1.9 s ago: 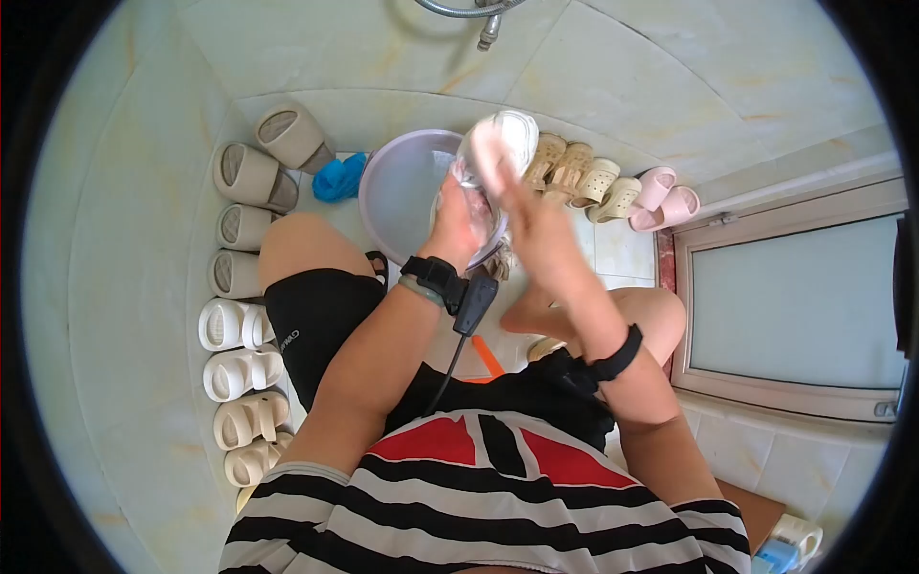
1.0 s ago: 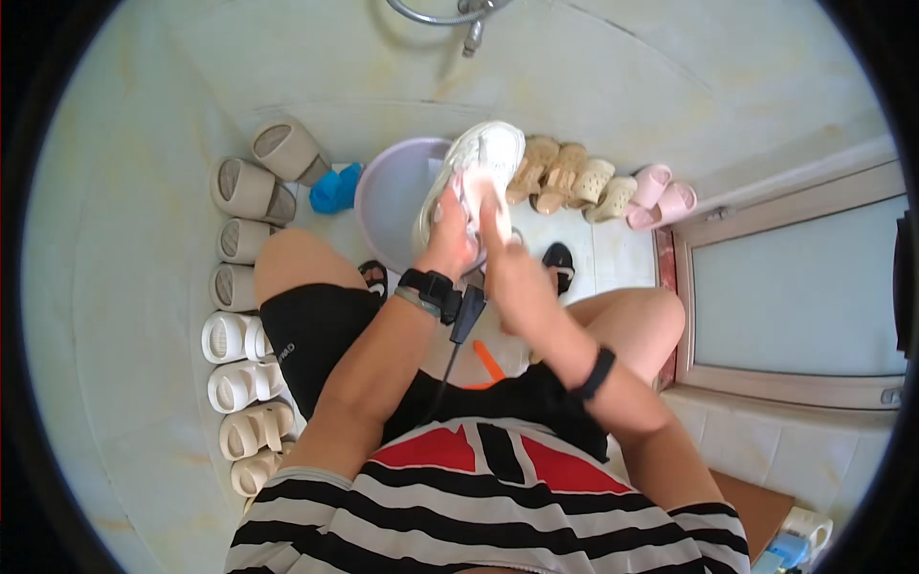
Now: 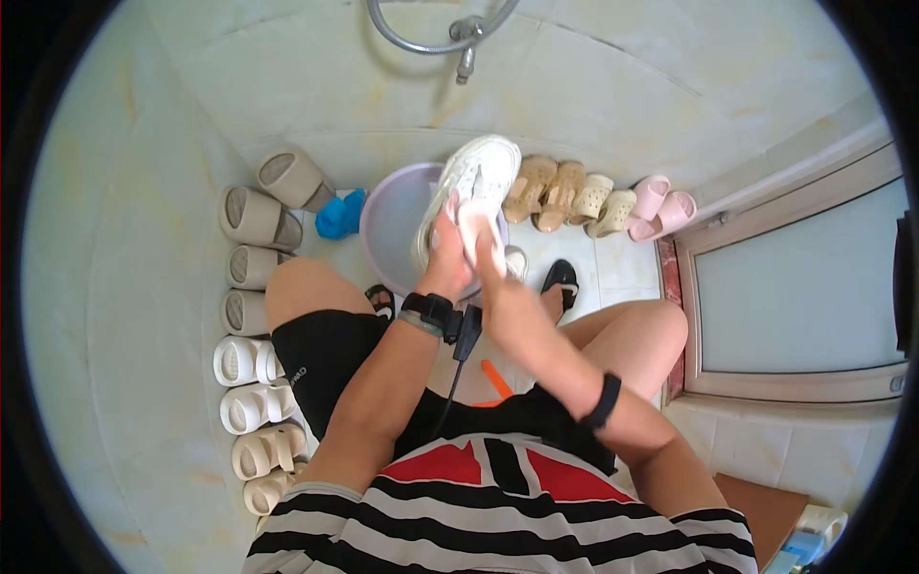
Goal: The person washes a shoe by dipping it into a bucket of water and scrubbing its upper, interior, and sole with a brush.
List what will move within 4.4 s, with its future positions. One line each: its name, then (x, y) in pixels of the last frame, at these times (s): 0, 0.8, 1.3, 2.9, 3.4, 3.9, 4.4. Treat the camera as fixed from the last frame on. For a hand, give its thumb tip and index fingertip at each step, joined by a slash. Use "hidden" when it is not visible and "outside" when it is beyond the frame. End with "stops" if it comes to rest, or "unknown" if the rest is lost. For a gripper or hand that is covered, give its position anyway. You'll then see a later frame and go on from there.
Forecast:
white sneaker: (468, 194) (475, 203) (472, 191) (458, 196) (475, 190) (487, 194) (483, 193)
pink scrub brush: (478, 234) (493, 199) (541, 149) (504, 141) (541, 142) (493, 200) (506, 209)
left hand: (455, 190)/(484, 184) (457, 192)/(484, 185) (472, 186)/(493, 182) (495, 238)/(490, 241) (458, 171)/(483, 165) (445, 173)/(480, 172) (433, 176)/(480, 167)
right hand: (495, 282)/(496, 217) (507, 243)/(508, 202) (546, 192)/(551, 145) (535, 206)/(519, 158) (541, 188)/(545, 146) (520, 243)/(509, 190) (520, 251)/(527, 203)

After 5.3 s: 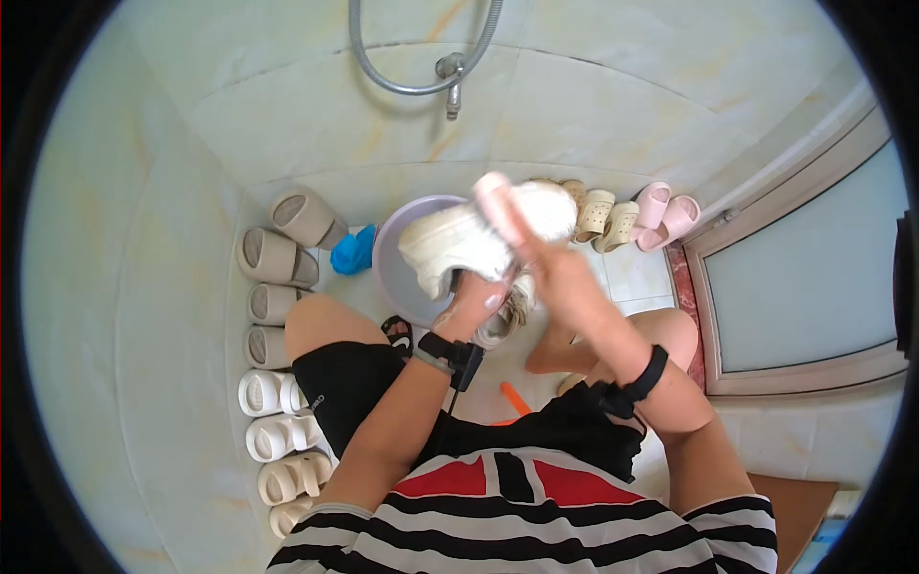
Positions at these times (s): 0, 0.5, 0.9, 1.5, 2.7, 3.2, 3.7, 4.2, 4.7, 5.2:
white sneaker: (477, 237) (458, 244) (457, 249) (452, 256) (452, 268) (443, 264) stops
pink scrub brush: (500, 208) (515, 200) (501, 200) (456, 228) (471, 240) (458, 237) (447, 221) (443, 217) (441, 233) (439, 244)
left hand: (514, 254)/(509, 230) (501, 268)/(495, 259) (498, 274)/(500, 275) (497, 273)/(495, 259) (427, 244)/(447, 237) (415, 232)/(432, 233) (427, 240)/(443, 236) (429, 244)/(444, 244) (417, 241)/(437, 236) (422, 243)/(444, 240)
right hand: (528, 243)/(523, 219) (514, 234)/(502, 202) (510, 243)/(498, 205) (494, 262)/(476, 225) (479, 257)/(474, 234) (464, 254)/(462, 232) (465, 256)/(457, 221) (459, 244)/(447, 214) (448, 252)/(447, 236) (451, 257)/(447, 234)

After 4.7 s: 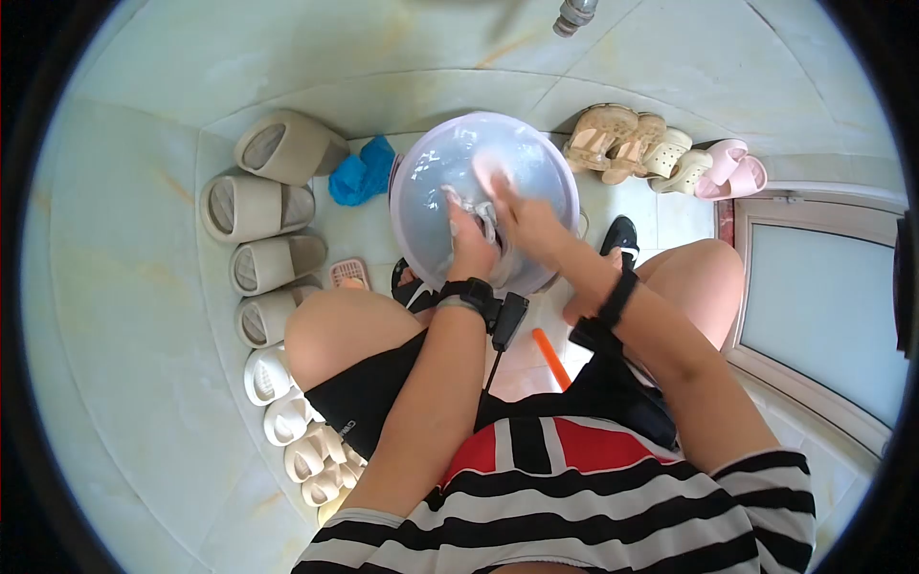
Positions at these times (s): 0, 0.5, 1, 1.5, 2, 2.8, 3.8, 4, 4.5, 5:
white sneaker: (484, 212) (491, 208) (485, 209) (493, 211) (490, 209) (486, 228) (479, 215) (489, 203) (476, 199) (483, 232)
pink scrub brush: (491, 175) (492, 198) (497, 172) (495, 172) (506, 178) hidden (520, 152) (541, 146) (532, 148) (518, 183)
left hand: (454, 183)/(482, 174) (461, 186)/(491, 180) (455, 183)/(486, 180) (464, 185)/(494, 183) (463, 182)/(497, 173) (510, 211)/(510, 217) (505, 214)/(504, 213) (485, 193)/(483, 187) (473, 236)/(447, 224) (487, 210)/(465, 225)
right hand: (501, 206)/(497, 178) (509, 221)/(504, 183) (512, 206)/(507, 170) (505, 208)/(505, 211) (512, 211)/(511, 175) (520, 195)/(523, 202) (530, 175)/(526, 149) (549, 169)/(549, 144) (538, 178)/(539, 148) (527, 200)/(520, 178)

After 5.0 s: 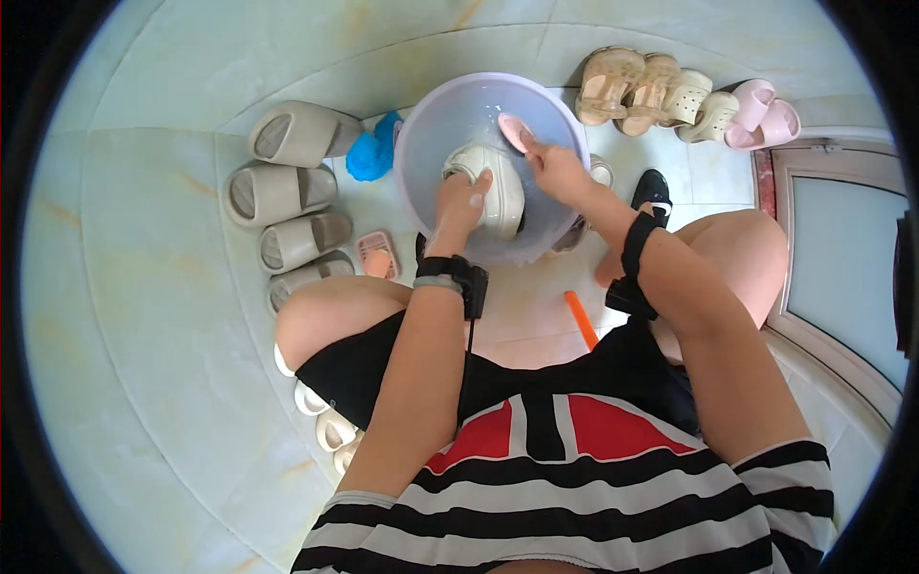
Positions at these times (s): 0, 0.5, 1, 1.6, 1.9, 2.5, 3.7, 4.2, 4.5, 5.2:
white sneaker: (488, 189) (502, 202) (513, 196) (502, 169) (495, 167) (496, 177) (478, 164) (492, 162) (477, 159) (500, 161)
pink scrub brush: (518, 136) (515, 157) (535, 163) (555, 173) (551, 173) (556, 138) (541, 141) (534, 131) (542, 139) (542, 146)
left hand: (488, 167)/(471, 185) (498, 173)/(485, 188) (533, 173)/(520, 190) (536, 151)/(527, 170) (527, 142)/(531, 163) (555, 171)/(536, 172) (460, 151)/(431, 155) (497, 194)/(444, 127) (460, 160)/(407, 120) (514, 173)/(511, 154)
right hand: (530, 152)/(521, 131) (529, 180)/(522, 159) (549, 187)/(546, 167) (548, 208)/(563, 165) (557, 204)/(563, 160) (563, 157)/(562, 140) (554, 173)/(543, 138) (541, 172)/(531, 129) (552, 180)/(542, 138) (562, 190)/(554, 149)

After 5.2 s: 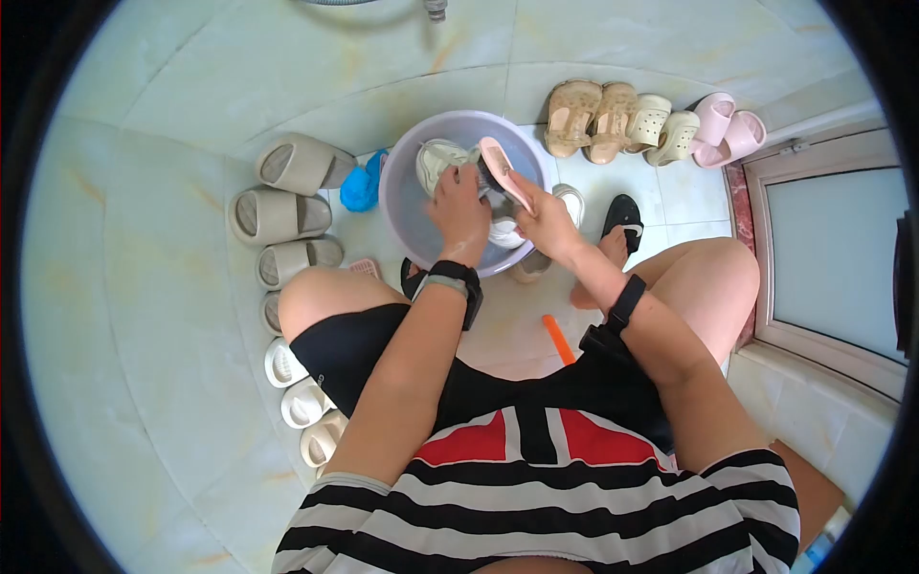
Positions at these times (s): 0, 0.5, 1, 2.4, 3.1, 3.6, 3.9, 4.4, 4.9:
white sneaker: (467, 184) (467, 189) (458, 182) (452, 199) (500, 207) (504, 229) (484, 224) stops
pink scrub brush: (503, 169) (497, 200) (490, 196) (483, 207) (507, 213) (538, 235) (497, 242) (494, 240) hidden
left hand: (480, 194)/(476, 176) (470, 178)/(466, 166) (474, 184)/(465, 173) (457, 182)/(437, 167) (490, 185)/(469, 167) (443, 201)/(481, 193) (431, 203)/(474, 183) (429, 202)/(471, 184) (448, 200)/(475, 188)
right hand: (522, 206)/(514, 171) (527, 209)/(514, 202) (492, 199)/(487, 189) (501, 214)/(500, 210) (518, 240)/(507, 214) (531, 252)/(526, 226) (509, 262)/(503, 238) (497, 235)/(492, 228) (501, 217)/(508, 214)

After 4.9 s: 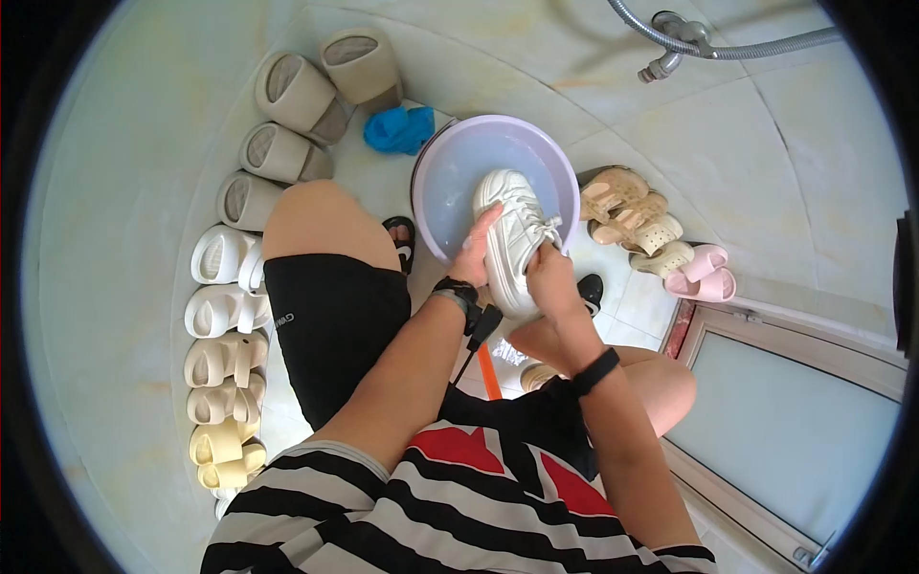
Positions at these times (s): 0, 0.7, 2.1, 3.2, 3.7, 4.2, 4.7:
right hand: (535, 245)/(538, 245) (542, 245)/(543, 246) (535, 237)/(535, 231) (551, 259)/(542, 246) (545, 227)/(540, 232) (544, 229)/(544, 230) (534, 231)/(529, 233)

